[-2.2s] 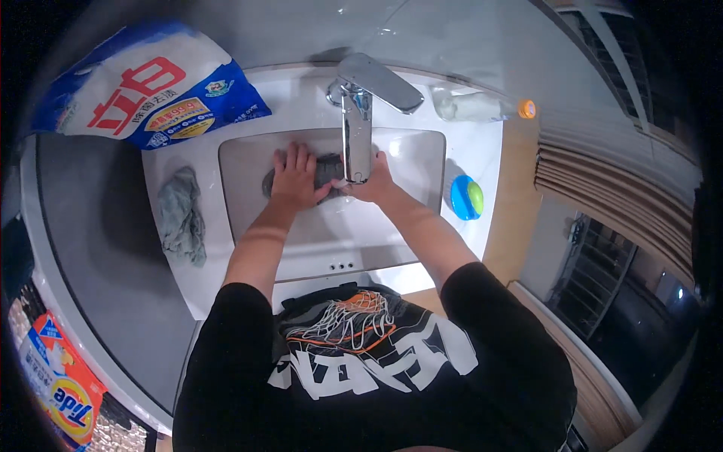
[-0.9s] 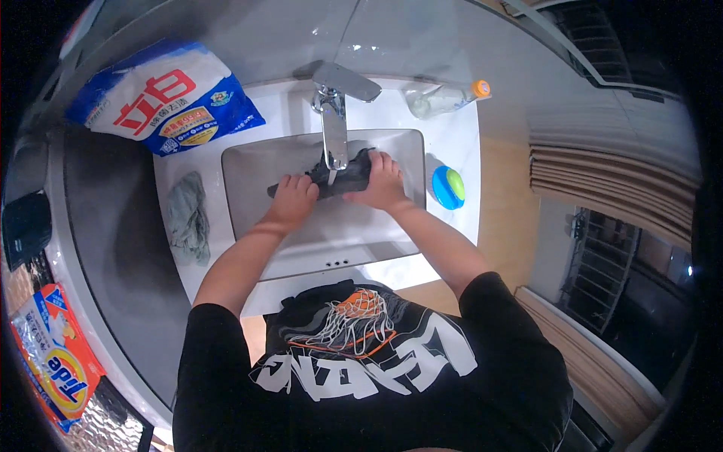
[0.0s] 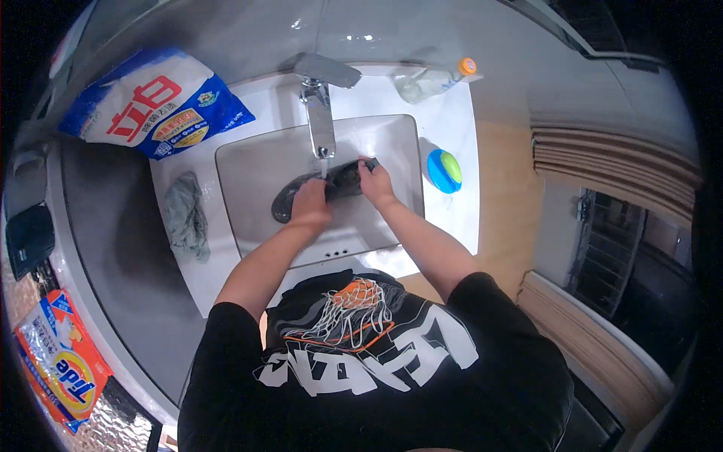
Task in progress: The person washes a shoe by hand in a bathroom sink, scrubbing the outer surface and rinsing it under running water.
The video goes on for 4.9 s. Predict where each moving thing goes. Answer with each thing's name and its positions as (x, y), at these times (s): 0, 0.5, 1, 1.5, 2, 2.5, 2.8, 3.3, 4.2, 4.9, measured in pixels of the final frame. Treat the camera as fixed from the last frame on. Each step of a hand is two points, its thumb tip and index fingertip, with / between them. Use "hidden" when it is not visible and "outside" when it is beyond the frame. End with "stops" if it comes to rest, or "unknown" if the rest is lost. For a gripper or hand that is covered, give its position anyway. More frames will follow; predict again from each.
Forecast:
dark gray sneaker: (328, 188) (308, 166) (319, 168) (319, 168) (319, 168) (319, 168) (318, 167) (307, 164) (284, 195) (319, 190)
left hand: (323, 204)/(319, 185) (304, 195)/(302, 184) (301, 235)/(297, 224) (247, 254)/(230, 239) (213, 243)/(181, 234) (202, 214)/(177, 199) (202, 218)/(179, 205) (260, 214)/(240, 188) (276, 190)/(258, 197) (303, 221)/(301, 200)
right hand: (356, 162)/(355, 159) (351, 154)/(357, 148) (453, 209)/(450, 204) (445, 223)/(467, 208) (432, 217)/(461, 201) (403, 227)/(430, 208) (345, 198)/(355, 169) (337, 173)/(349, 175) (303, 159)/(307, 169) (342, 185)/(344, 165)

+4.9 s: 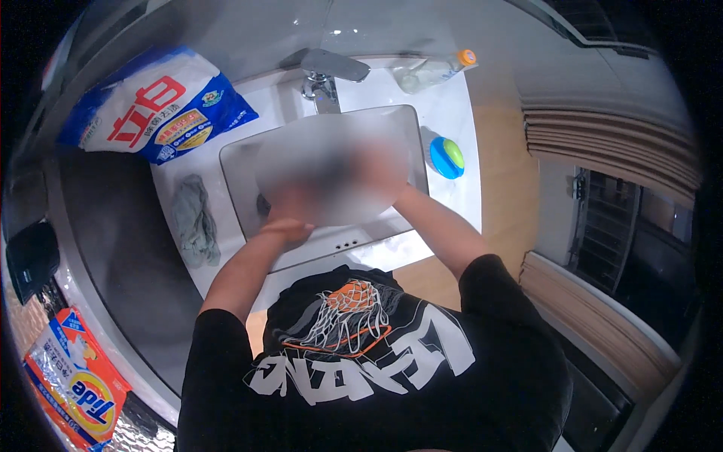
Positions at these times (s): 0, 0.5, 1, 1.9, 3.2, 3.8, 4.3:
dark gray sneaker: (325, 183) (321, 166) (320, 163) (326, 190) (312, 170) (313, 170) (322, 167)
left hand: (310, 215)/(308, 194) (310, 202)/(309, 165) (318, 195)/(310, 161) (323, 225)/(324, 196) (306, 206)/(301, 176) (307, 195)/(297, 173) (320, 179)/(303, 162)
right hand: (347, 177)/(347, 157) (345, 176)/(340, 160) (346, 176)/(336, 144) (357, 187)/(369, 165) (362, 108)/(360, 53) (342, 174)/(345, 147) (353, 160)/(358, 140)

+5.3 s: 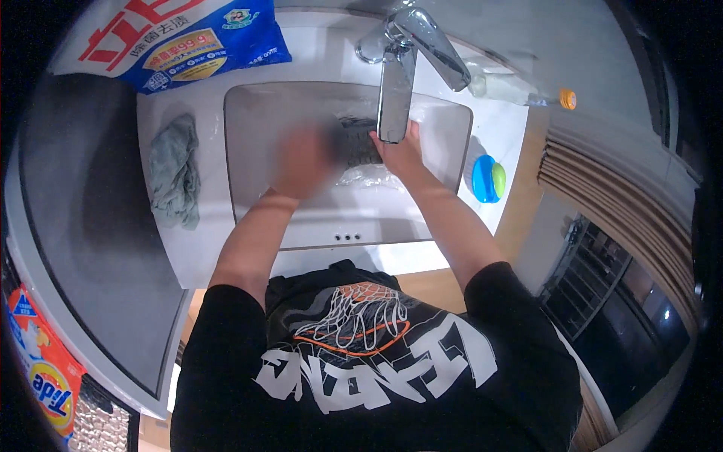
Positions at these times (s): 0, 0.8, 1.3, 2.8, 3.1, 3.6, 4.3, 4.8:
dark gray sneaker: (348, 144) (344, 139) (352, 151) (335, 138) (335, 136) (335, 138) (338, 145) (337, 145)
left hand: (330, 150)/(326, 141) (341, 142)/(324, 128) (353, 166)/(331, 147) (338, 158)/(316, 140) (337, 159)/(316, 140) (332, 154)/(313, 143) stops
right hand: (377, 140)/(387, 122) (370, 146)/(379, 133) (380, 150)/(395, 119) (431, 260)/(417, 252) (415, 265)/(406, 255) (399, 282)/(392, 271) (409, 278)/(402, 267) (417, 273)/(405, 264)

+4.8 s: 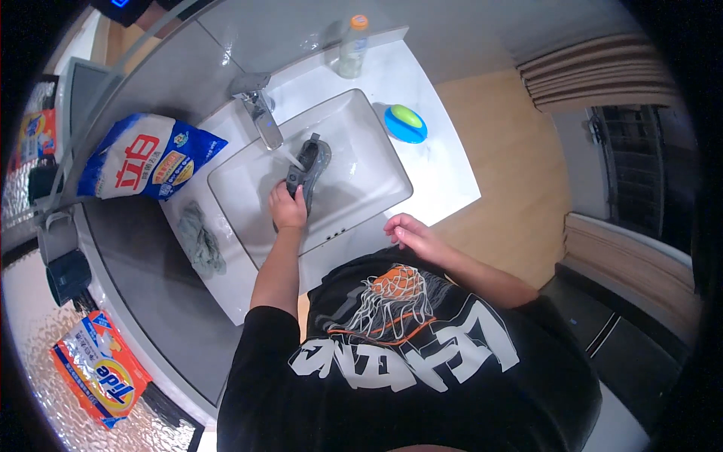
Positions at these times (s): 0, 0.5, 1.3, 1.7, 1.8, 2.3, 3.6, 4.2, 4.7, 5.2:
dark gray sneaker: (302, 177) (294, 181) (295, 180) (295, 177) (296, 177) (296, 181) (303, 174) (308, 179) (308, 195) (304, 210)
left hand: (301, 188)/(286, 182) (291, 186)/(278, 179) (288, 183)/(275, 177) (291, 184)/(277, 176) (292, 185)/(279, 177) (297, 189)/(283, 181) (308, 203)/(285, 171) (303, 215)/(281, 180) (305, 226)/(286, 201) (287, 173)/(310, 212)
right hand: (393, 231)/(385, 231) (410, 258)/(399, 255) (431, 225)/(419, 225) (423, 237)/(424, 224) (423, 236)/(427, 219) (281, 133)/(270, 85) (335, 145)/(345, 146) (333, 149)/(344, 149) (327, 151)/(337, 163) (336, 163)/(346, 190)

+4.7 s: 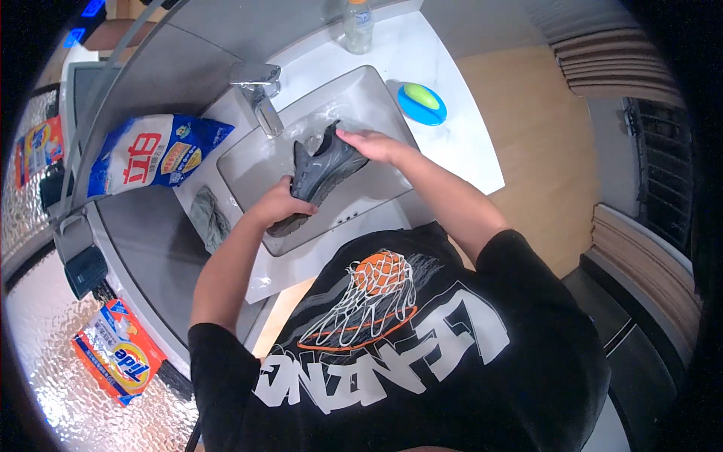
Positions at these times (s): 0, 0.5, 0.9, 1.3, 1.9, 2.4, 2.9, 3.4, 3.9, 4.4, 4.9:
dark gray sneaker: (319, 179) (312, 195) (301, 206) (333, 208) (349, 213) (354, 210) (336, 211) (333, 203) (274, 242) stops
round metal drain stopper: hidden (313, 142) (313, 142) (313, 142) (313, 142) (313, 142) (313, 142) (313, 142) (312, 143) (315, 141) (300, 154)
left hand: (314, 211)/(297, 183) (290, 161)/(317, 198) (275, 178)/(306, 211) (298, 192)/(332, 216) (307, 214)/(341, 224) (310, 214)/(338, 218) (297, 223)/(321, 222) (290, 220)/(314, 219) (273, 280)/(279, 281) (274, 290)/(283, 289) (270, 279)/(278, 281)
right hand: (336, 134)/(351, 144) (347, 146)/(360, 172) (337, 153)/(357, 171) (372, 152)/(385, 168) (389, 160)/(398, 165) (395, 164)/(403, 167) (366, 163)/(385, 163) (357, 155)/(378, 157) (329, 162)/(325, 150) (323, 151)/(327, 145) (282, 58)/(283, 87)

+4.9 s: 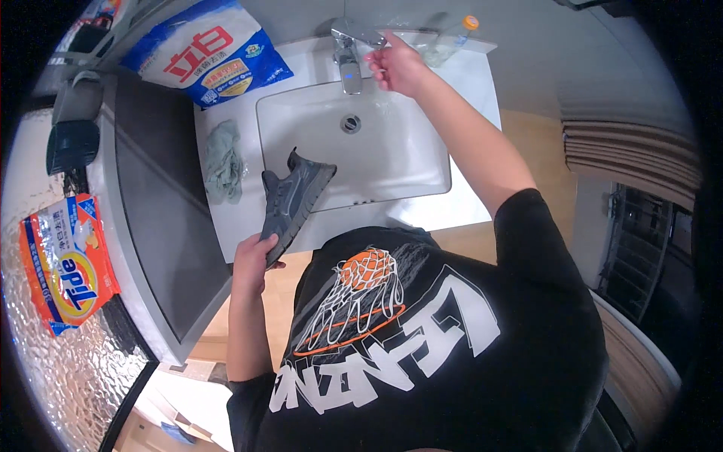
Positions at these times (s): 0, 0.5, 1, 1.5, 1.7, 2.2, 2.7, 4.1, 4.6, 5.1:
dark gray sneaker: (293, 203) (337, 155) (368, 117) (375, 117) (341, 119) (329, 113) (327, 121) (304, 150) (289, 127) (301, 117)
left hand: (274, 235)/(279, 240) (305, 168)/(311, 178) (348, 119)/(346, 132) (367, 116)/(350, 118) (338, 123)/(315, 121) (304, 144)/(297, 90) (295, 155)/(292, 104) (292, 184)/(270, 147) (335, 127)/(322, 52) (354, 122)/(367, 30)
right hand: (379, 36)/(365, 60) (377, 103)/(378, 115) (387, 95)/(390, 87) (404, 125)/(417, 101) (377, 136)/(389, 110) (368, 138)/(380, 102) (365, 139)/(368, 102) (331, 155)/(326, 141) (295, 174)/(274, 169) (291, 170)/(269, 172)

